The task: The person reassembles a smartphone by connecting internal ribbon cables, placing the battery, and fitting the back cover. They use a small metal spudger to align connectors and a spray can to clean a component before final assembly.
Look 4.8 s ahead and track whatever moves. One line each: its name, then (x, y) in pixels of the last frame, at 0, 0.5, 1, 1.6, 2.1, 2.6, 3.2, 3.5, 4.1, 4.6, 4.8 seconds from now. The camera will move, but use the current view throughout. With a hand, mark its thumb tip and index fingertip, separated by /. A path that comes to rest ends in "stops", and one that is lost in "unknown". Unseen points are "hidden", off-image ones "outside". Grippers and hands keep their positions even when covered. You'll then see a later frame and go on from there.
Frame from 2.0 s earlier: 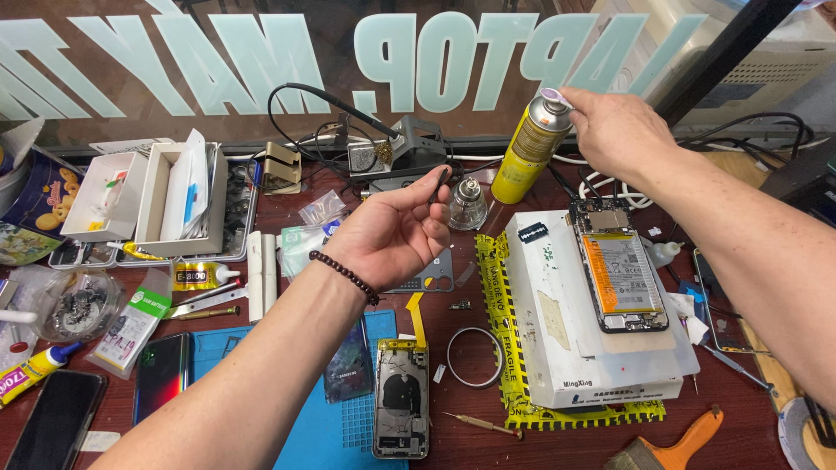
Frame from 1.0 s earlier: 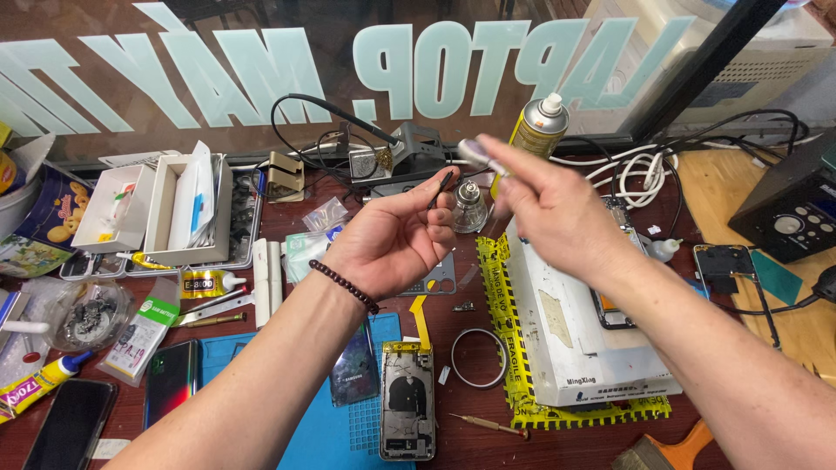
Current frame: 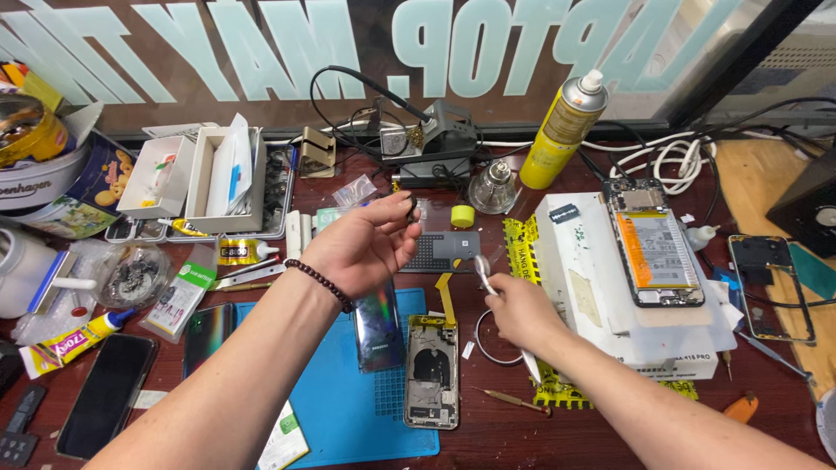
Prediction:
white toothbrush: (508, 320) (500, 347) stops
small black phone speaker module: (411, 205) (426, 275) (567, 286) (657, 284) (649, 294) (649, 297) (658, 291) (670, 303) (653, 300) (662, 301) (662, 298)
left hand: (403, 205)/(408, 196) (408, 272)/(410, 262) (554, 290)/(561, 265) (637, 277)/(631, 272) (636, 290)/(627, 289) (632, 286)/(623, 291) (632, 275)/(628, 277) (605, 283)/(601, 277) (625, 293)/(618, 293) (652, 298)/(620, 299) (651, 299)/(621, 301)
right hand: (490, 302)/(488, 292) (448, 289)/(441, 296) (590, 286)/(577, 280) (683, 288)/(669, 274) (676, 297)/(668, 286) (678, 302)/(670, 286) (696, 298)/(686, 285) (695, 307)/(686, 295) (694, 308)/(681, 297) (689, 307)/(678, 294) (699, 273)/(684, 261)

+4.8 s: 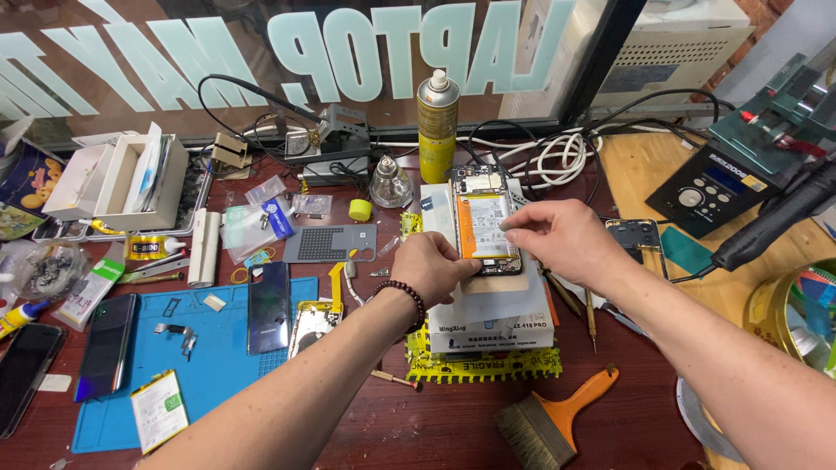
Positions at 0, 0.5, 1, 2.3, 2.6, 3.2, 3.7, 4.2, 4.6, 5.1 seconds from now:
left hand: (478, 266)/(454, 270) (479, 266)/(455, 265) (474, 275)/(462, 260) (448, 266)/(446, 261) (465, 276)/(460, 260) (467, 277)/(461, 259) (472, 283)/(462, 263) (475, 281)/(464, 261) (480, 267)/(461, 257) (475, 260)/(463, 251)
right hand: (513, 239)/(507, 230) (495, 262)/(507, 258) (504, 253)/(503, 250) (498, 263)/(497, 251) (501, 270)/(497, 262) (504, 261)/(501, 256) (496, 273)/(498, 259) (498, 263)/(504, 256) (510, 252)/(503, 248) (508, 264)/(503, 256)

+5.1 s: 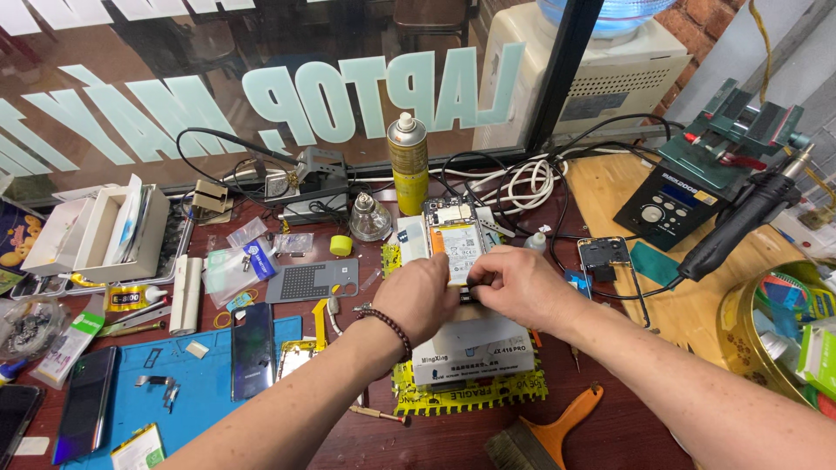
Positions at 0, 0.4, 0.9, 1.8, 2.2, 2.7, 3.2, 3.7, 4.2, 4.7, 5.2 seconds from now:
left hand: (450, 288)/(438, 279) (450, 300)/(430, 292) (452, 300)/(435, 292) (443, 305)/(435, 304) (444, 298)/(431, 300) (442, 297)/(430, 299) (434, 296)/(432, 300) (447, 303)/(434, 292) (446, 303)/(440, 282) (447, 303)/(440, 287) (427, 288)/(424, 275)
right hand: (481, 290)/(476, 282) (472, 294)/(476, 287) (467, 291)/(480, 284) (485, 292)/(495, 279) (480, 272)/(482, 264) (471, 289)/(483, 283) (472, 285)/(484, 283) (476, 297)/(470, 280) (474, 290)/(473, 281) (472, 295)/(469, 286) (481, 286)/(477, 276)

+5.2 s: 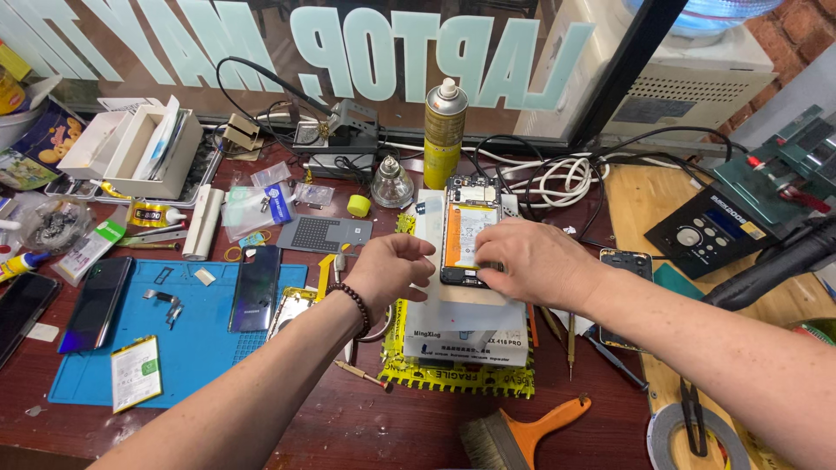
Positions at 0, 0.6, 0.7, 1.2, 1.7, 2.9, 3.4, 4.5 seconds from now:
small black phone speaker module: (458, 277) (455, 274) (453, 273) (449, 246) (457, 234) (440, 266) (459, 273) (458, 275)
left hand: (431, 268)/(432, 255) (428, 267)/(444, 255) (427, 272)/(444, 256) (448, 255)/(448, 251) (439, 230)/(446, 235) (432, 271)/(432, 260) (436, 261)/(436, 258) (446, 268)/(444, 268)
right hand: (487, 277)/(484, 266) (488, 278)/(489, 273) (491, 280)/(487, 275) (480, 235)/(473, 228) (473, 236)/(470, 243) (485, 254)/(483, 255) (478, 273)/(471, 266) (475, 278)/(471, 267)

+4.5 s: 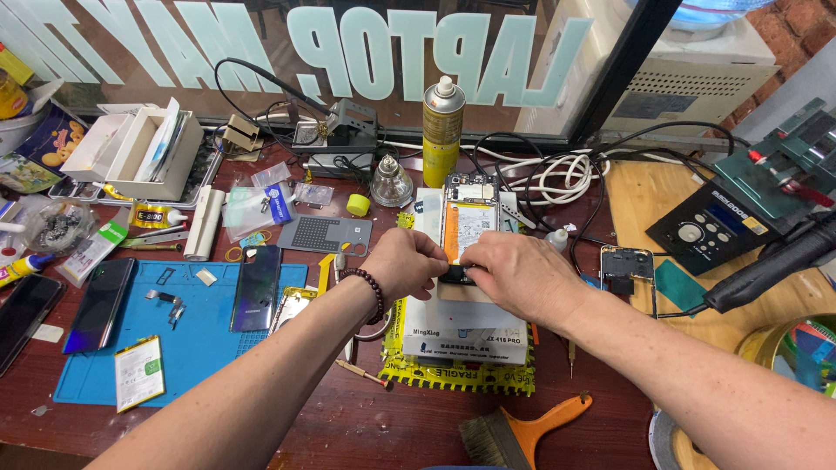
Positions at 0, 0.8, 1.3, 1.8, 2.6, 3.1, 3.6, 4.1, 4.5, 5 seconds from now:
left hand: (445, 267)/(442, 267) (449, 273)/(442, 268) (450, 275)/(440, 267) (450, 276)/(440, 267) (433, 271)/(430, 267) (460, 277)/(438, 279) (461, 277)/(440, 281) (461, 276)/(437, 280) (454, 277)/(435, 278) (451, 275)/(434, 275)
right hand: (472, 277)/(468, 266) (473, 274)/(469, 265) (472, 276)/(471, 265) (474, 269)/(478, 263) (469, 273)/(480, 267) (472, 275)/(483, 266) (478, 275)/(483, 265) (481, 279)/(483, 268) (501, 263)/(496, 262) (486, 277)/(496, 273)

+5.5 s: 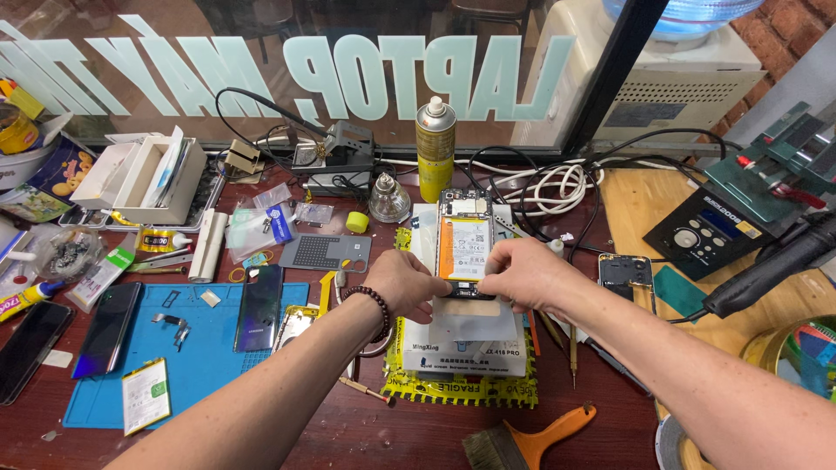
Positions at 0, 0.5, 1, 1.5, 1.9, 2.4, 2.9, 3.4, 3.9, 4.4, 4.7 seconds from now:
left hand: (448, 287)/(431, 287) (449, 293)/(423, 255) (449, 293)/(437, 222) (449, 292)/(438, 224) (449, 292)/(438, 223) (450, 292)/(440, 224) (448, 293)/(439, 226) (448, 290)/(437, 230) (447, 290)/(429, 230) (446, 291)/(417, 231) (445, 290)/(407, 240)
right hand: (481, 289)/(490, 285) (497, 226)/(500, 210) (492, 221)/(493, 214) (491, 282)/(507, 237) (484, 289)/(502, 231) (479, 287)/(500, 231) (478, 288)/(501, 228) (475, 282)/(498, 225) (470, 279)/(493, 226) (472, 284)/(494, 221) (473, 286)/(494, 223)

